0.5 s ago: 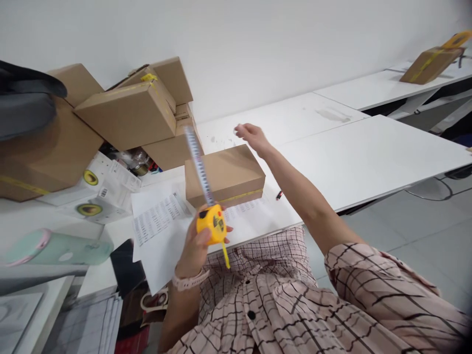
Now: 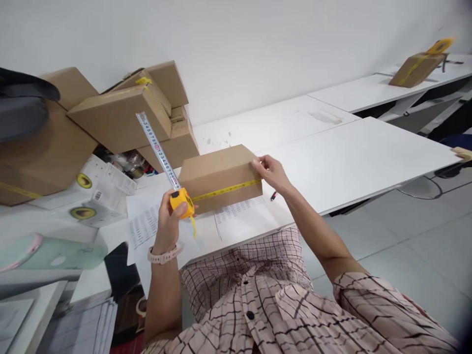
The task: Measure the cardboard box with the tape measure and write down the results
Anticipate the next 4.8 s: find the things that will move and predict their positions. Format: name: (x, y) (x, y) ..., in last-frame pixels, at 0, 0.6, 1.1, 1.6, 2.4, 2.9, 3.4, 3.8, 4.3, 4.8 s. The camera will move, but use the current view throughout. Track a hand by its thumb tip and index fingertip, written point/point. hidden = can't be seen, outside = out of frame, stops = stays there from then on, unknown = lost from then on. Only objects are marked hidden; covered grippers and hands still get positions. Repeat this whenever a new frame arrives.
small cardboard box with yellow tape: (221, 179) (219, 163) (217, 155) (214, 157) (222, 173) stops
yellow tape measure: (181, 204) (203, 188) (231, 204) (233, 205) (208, 243) (233, 248) (244, 218) (215, 167) stops
red and black pen: (274, 195) (274, 195) (274, 195) (274, 195) (274, 195) (274, 195) (274, 195) (278, 191) (285, 190) (305, 184)
left hand: (188, 202)/(181, 191) (209, 186)/(196, 175) (239, 205)/(232, 196) (242, 208)/(234, 199) (218, 253)/(208, 228) (242, 263)/(231, 226) (248, 233)/(242, 198) (219, 173)/(214, 156) (223, 175)/(212, 155) (262, 228)/(255, 211)
right hand: (251, 162)/(253, 166) (243, 135)/(243, 140) (236, 132)/(225, 126) (224, 137)/(216, 132) (240, 178)/(233, 170) (271, 188)/(268, 189) (258, 205)/(251, 200) (279, 186)/(281, 183) (289, 194)/(285, 197) (295, 180)/(294, 181)

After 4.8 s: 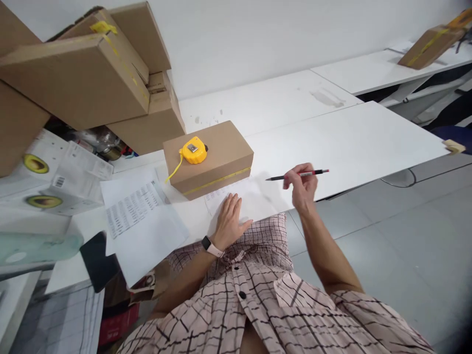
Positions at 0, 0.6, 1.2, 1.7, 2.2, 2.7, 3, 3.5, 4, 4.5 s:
red and black pen: (298, 175) (244, 184) (240, 188) (240, 188) (240, 188) (241, 188) (241, 187) (247, 185) stops
right hand: (287, 170)/(286, 171) (233, 187)/(236, 186) (233, 190)/(239, 194) (233, 191)/(239, 194) (234, 191)/(239, 194) (234, 191)/(240, 193) (236, 192)/(240, 193) (237, 188)/(243, 191) unknown

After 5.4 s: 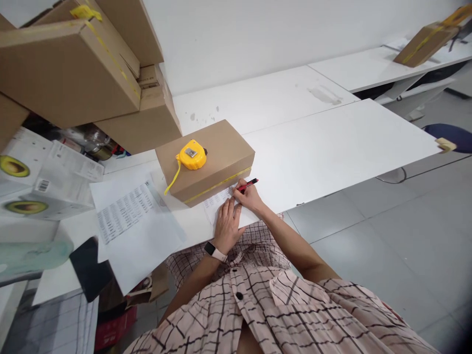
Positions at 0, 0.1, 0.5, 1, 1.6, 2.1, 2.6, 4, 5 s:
yellow tape measure: (192, 154) (192, 154) (192, 154) (192, 154) (192, 154) (192, 154) (192, 154) (192, 154) (222, 176)
red and black pen: (246, 186) (244, 186) (244, 187) (244, 186) (244, 187) (243, 187) (243, 188) (247, 186) (234, 221)
left hand: (242, 224)/(239, 205) (242, 224)/(239, 204) (243, 224)/(239, 205) (243, 224)/(239, 204) (242, 225)/(239, 205) (243, 225)/(239, 204) (242, 225)/(239, 204) (242, 225)/(240, 205) (222, 178)/(217, 162)
right hand: (232, 190)/(236, 193) (232, 190)/(236, 192) (231, 190)/(237, 193) (232, 189)/(238, 193) (231, 189)/(237, 193) (231, 189)/(237, 193) (231, 190)/(237, 194) (233, 188)/(239, 192) (248, 166)/(235, 172)

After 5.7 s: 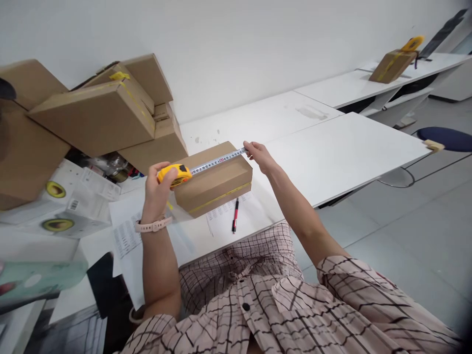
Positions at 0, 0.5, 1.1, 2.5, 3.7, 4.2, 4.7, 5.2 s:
small cardboard box with yellow tape: (213, 179) (211, 179) (224, 173) (224, 171) (224, 171) (224, 171) (224, 171) (229, 164)
yellow tape measure: (174, 175) (159, 181) (178, 174) (196, 206) (216, 212) (201, 208) (191, 219) (183, 173)
left hand: (176, 168)/(169, 165) (157, 173)/(150, 173) (176, 166)/(170, 166) (202, 203)/(198, 187) (228, 217)/(227, 200) (208, 214)/(210, 194) (195, 220)/(189, 203) (183, 168)/(180, 162)
right hand: (242, 140)/(250, 152) (236, 146)/(243, 155) (246, 145)/(253, 149) (244, 129)/(252, 136) (247, 120)/(254, 127) (269, 149)/(273, 155) (282, 156)/(277, 154) (254, 135)/(255, 134)

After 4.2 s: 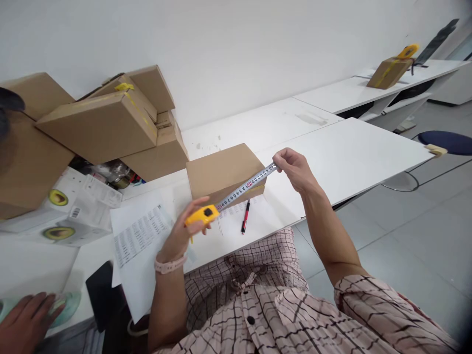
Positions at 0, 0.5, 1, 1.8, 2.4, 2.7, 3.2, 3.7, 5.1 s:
small cardboard box with yellow tape: (226, 178) (226, 178) (231, 171) (225, 163) (225, 162) (225, 162) (225, 162) (226, 169) (227, 169)
yellow tape measure: (202, 216) (193, 227) (184, 180) (235, 194) (241, 202) (241, 202) (240, 202) (230, 215) (240, 234)
left hand: (209, 223)/(211, 202) (197, 228)/(190, 211) (185, 176)/(181, 170) (238, 188)/(235, 185) (247, 199)/(239, 192) (246, 198)/(239, 190) (246, 198)/(238, 190) (233, 214)/(228, 200) (248, 247)/(243, 218)
right hand: (270, 157)/(274, 163) (283, 163)/(278, 160) (255, 142)/(256, 141) (241, 141)/(230, 133) (235, 144)/(225, 137) (235, 144)/(226, 136) (236, 142)/(227, 136) (240, 146)/(231, 136) (269, 165)/(260, 168)

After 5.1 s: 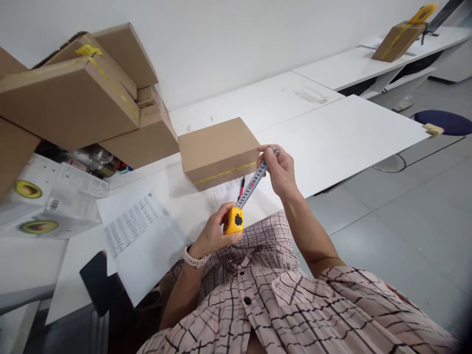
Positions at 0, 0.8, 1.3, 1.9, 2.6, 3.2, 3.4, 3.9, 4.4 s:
yellow tape measure: (235, 221) (210, 147) stops
red and black pen: (241, 189) (249, 194) (276, 192) (258, 174) stops
left hand: (243, 233)/(237, 205) (216, 152)/(212, 136) (253, 212)/(253, 197) (255, 212)/(250, 195) stops
right hand: (265, 147)/(255, 151) (248, 191)/(244, 188) (262, 183)/(264, 186) (242, 176)/(248, 179) (245, 178)/(250, 181) stops

